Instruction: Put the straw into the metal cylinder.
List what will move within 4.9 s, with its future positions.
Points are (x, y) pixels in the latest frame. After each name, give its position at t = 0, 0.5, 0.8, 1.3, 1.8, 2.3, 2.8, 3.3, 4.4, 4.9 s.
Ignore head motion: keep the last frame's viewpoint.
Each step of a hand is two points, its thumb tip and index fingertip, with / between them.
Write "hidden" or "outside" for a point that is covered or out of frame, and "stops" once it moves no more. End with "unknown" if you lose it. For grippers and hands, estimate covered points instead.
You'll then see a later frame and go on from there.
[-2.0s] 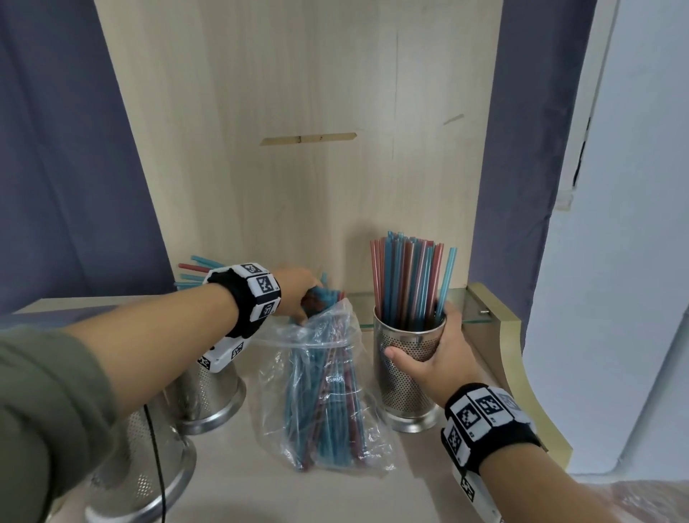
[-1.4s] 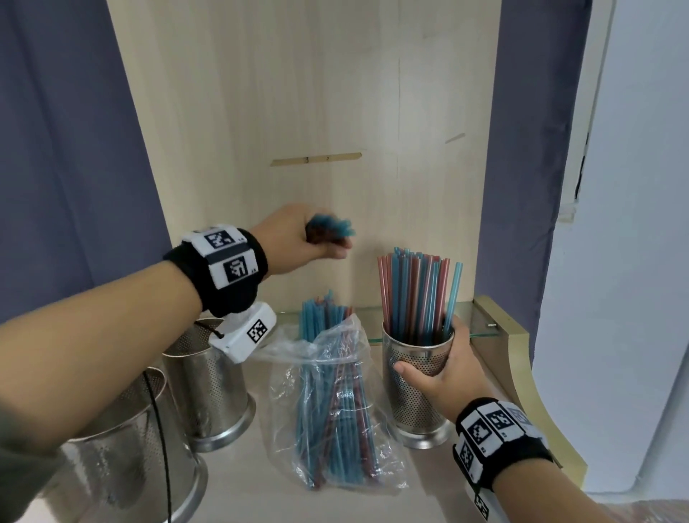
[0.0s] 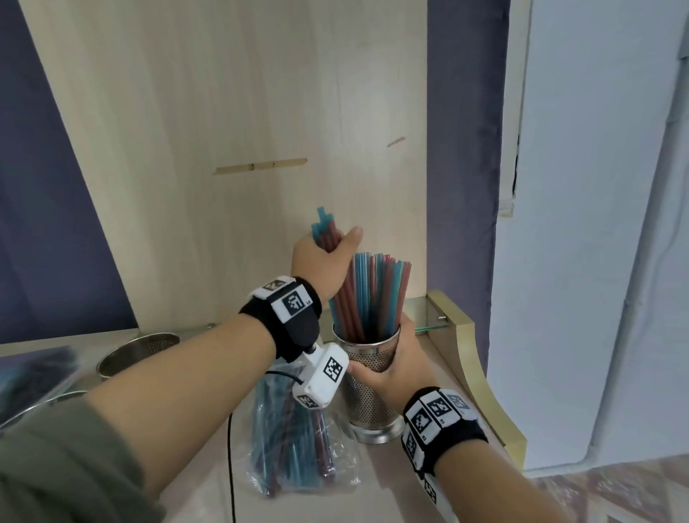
bunch of mostly red straws: (344, 297) (357, 307) hidden hidden hidden hidden hidden hidden hidden hidden
bunch of mostly blue straws: hidden hidden hidden hidden hidden (261, 389) (256, 372) (218, 275) (220, 426) (219, 341)
left hand: (356, 225)/(344, 247) (376, 276)/(352, 244) (290, 232)/(273, 222) (276, 327)/(262, 340) (292, 326)/(266, 344) (277, 333)/(264, 343) (256, 312)/(251, 322) (206, 224)/(218, 236) (275, 332)/(249, 343) (234, 272)/(239, 281)

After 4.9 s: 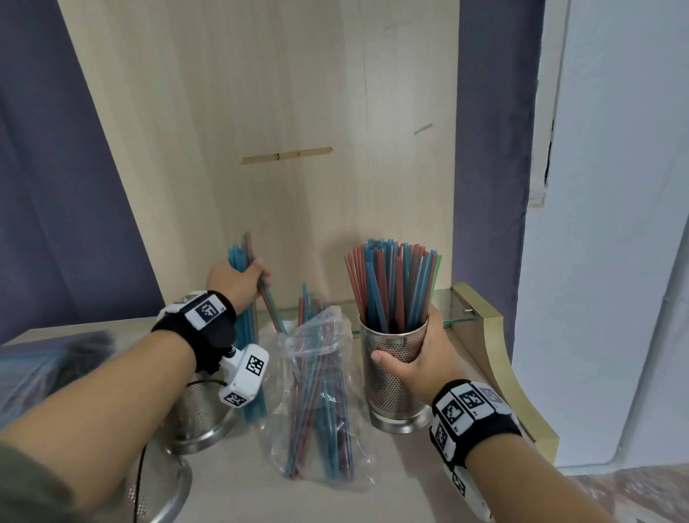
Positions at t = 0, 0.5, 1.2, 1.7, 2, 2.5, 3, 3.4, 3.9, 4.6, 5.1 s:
crumpled clear plastic bag: (320, 399) (320, 399) (320, 399) (320, 399) (320, 399) (320, 399) (320, 399) (320, 399) (320, 399) (284, 405) (291, 379)
bunch of mostly blue straws: (247, 329) (191, 220) (300, 224) (327, 228) (363, 243) (378, 280) (380, 291) hidden hidden hidden hidden
left hand: (261, 261)/(265, 271) (182, 156)/(172, 162) (314, 158)/(279, 147) (319, 166)/(301, 166) (374, 186)/(361, 183) (397, 232)/(381, 234) (410, 285)/(381, 242) (341, 248)/(327, 227) (349, 358)/(292, 308) (334, 317)/(260, 311) (309, 321)/(287, 331)

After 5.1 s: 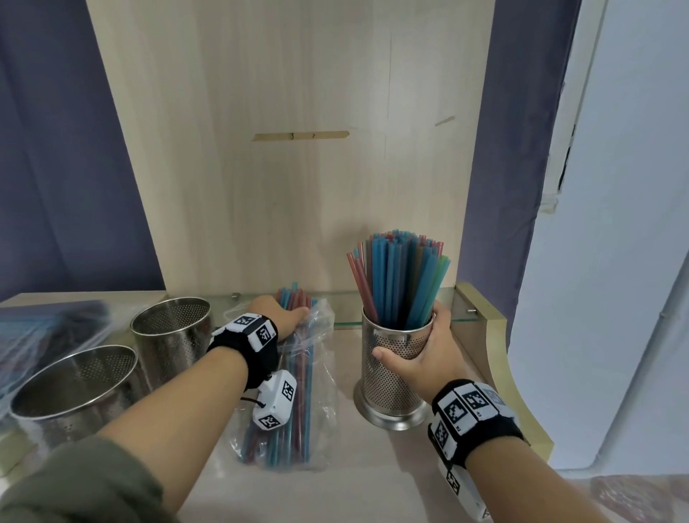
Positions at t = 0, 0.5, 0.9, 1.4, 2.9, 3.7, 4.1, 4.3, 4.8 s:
bunch of red and blue straws: (289, 372) (290, 344) (279, 286) (252, 209) (239, 305) (240, 379) (241, 292) (236, 263) (226, 176)
left hand: (311, 308)/(287, 317) (285, 274)/(278, 282) (261, 227)/(276, 243) (234, 113)/(236, 125) (265, 211)/(254, 231) (285, 293)/(269, 296) (271, 235)/(263, 242) (257, 196)/(260, 200) (224, 89)/(225, 96)

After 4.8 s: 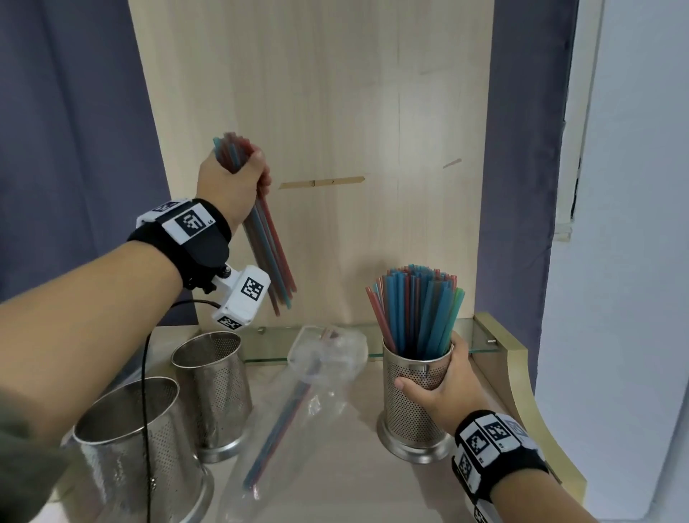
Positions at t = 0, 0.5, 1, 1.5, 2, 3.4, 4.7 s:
perforated metal cylinder: (416, 402) (417, 404) (422, 403) (420, 404) (423, 404) (414, 405) (473, 394)
crumpled clear plastic bag: (293, 415) (293, 415) (293, 415) (293, 415) (293, 415) (315, 420) (305, 434)
bunch of red and blue straws: (258, 224) (332, 233) (382, 282) (395, 314) (404, 323) hidden hidden
left hand: (259, 153)/(259, 159) (328, 119)/(318, 148) (380, 194)/(370, 216) (417, 247)/(394, 262) (428, 292)/(396, 267) (338, 437)/(297, 369) (327, 430)/(300, 373)
right hand: (392, 386)/(432, 329) (393, 385)/(432, 327) (394, 386)/(432, 328) (394, 385)/(432, 328) (393, 385)/(433, 329) (401, 383)/(440, 335) (461, 377)/(503, 380)

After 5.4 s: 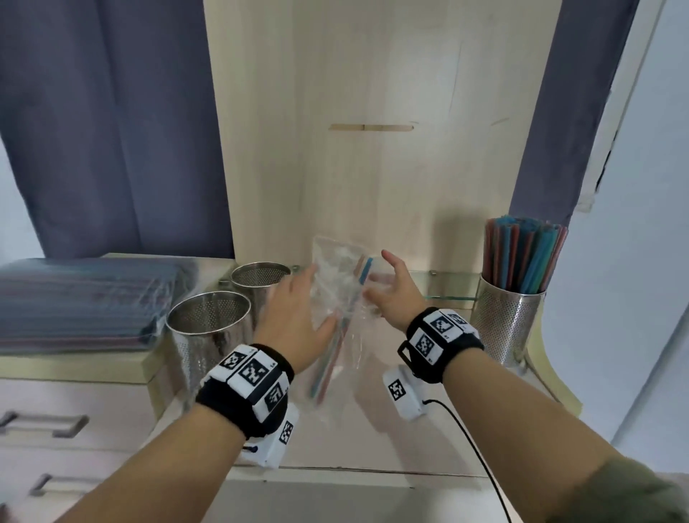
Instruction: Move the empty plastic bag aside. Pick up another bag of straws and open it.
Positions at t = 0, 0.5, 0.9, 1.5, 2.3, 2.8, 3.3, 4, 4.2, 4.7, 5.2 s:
perforated metal cylinder: (213, 345) (213, 345) (223, 371) (287, 393) (451, 337) (463, 339) stops
full plastic bag of straws: (86, 305) (86, 305) (86, 305) (86, 305) (86, 305) (86, 305) (79, 304) (147, 235) (181, 175) (310, 250) (306, 325)
left hand: (338, 312)/(316, 268) (266, 333)/(226, 281) (269, 347)/(227, 279) (286, 389)/(271, 266) (287, 300)/(256, 264) (228, 317)/(185, 268) (159, 351)/(138, 283) (124, 247)/(94, 181) (151, 195)/(91, 127) (341, 263)/(265, 162) (342, 345)/(302, 246)
right hand: (361, 288)/(384, 252) (355, 261)/(373, 260) (312, 293)/(318, 267) (290, 363)/(298, 299) (420, 312)/(460, 279) (401, 299)/(450, 250) (162, 297)/(181, 328) (147, 188)/(147, 176) (184, 159)/(230, 150) (356, 128)/(324, 127) (337, 236)/(310, 219)

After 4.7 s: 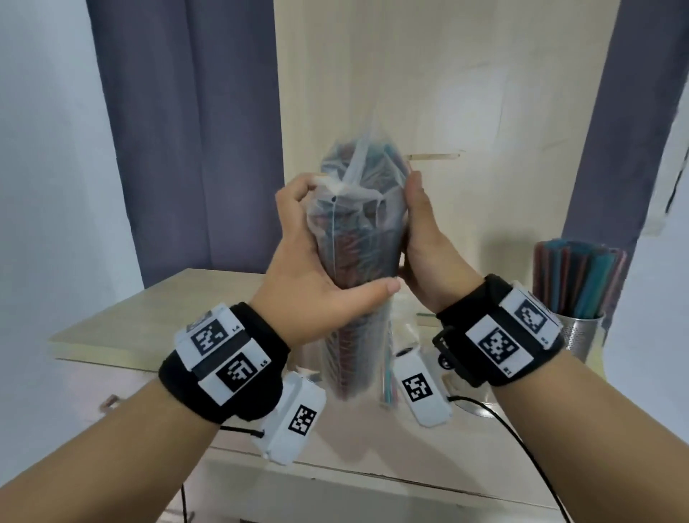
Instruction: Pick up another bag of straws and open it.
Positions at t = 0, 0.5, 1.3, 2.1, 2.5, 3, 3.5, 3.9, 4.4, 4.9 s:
perforated metal cylinder: (576, 341) (576, 341) (576, 341) (576, 341) (576, 341) (555, 356) (586, 339) stops
crumpled clear plastic bag: (396, 350) (396, 350) (408, 315) (439, 338) stops
full plastic bag of straws: (357, 270) (361, 340) (344, 338) (363, 336) (364, 336) (363, 338) (363, 340) (380, 343) (373, 340) (376, 337)
left hand: (390, 278)/(329, 195) (389, 352)/(356, 264) (357, 337)/(314, 291) (375, 310)/(349, 269) (375, 309)/(347, 270) (374, 312)/(344, 271) (376, 312)/(345, 271) (392, 306)/(365, 274) (364, 251)/(365, 262) (381, 246)/(376, 258)
right hand: (405, 166)/(376, 163) (386, 256)/(362, 241) (416, 294)/(421, 269) (456, 318)/(480, 286) (518, 289)/(567, 270) (534, 327)/(590, 307) (513, 308)/(579, 260) (405, 252)/(399, 264) (385, 243)/(391, 264) (385, 246)/(385, 259)

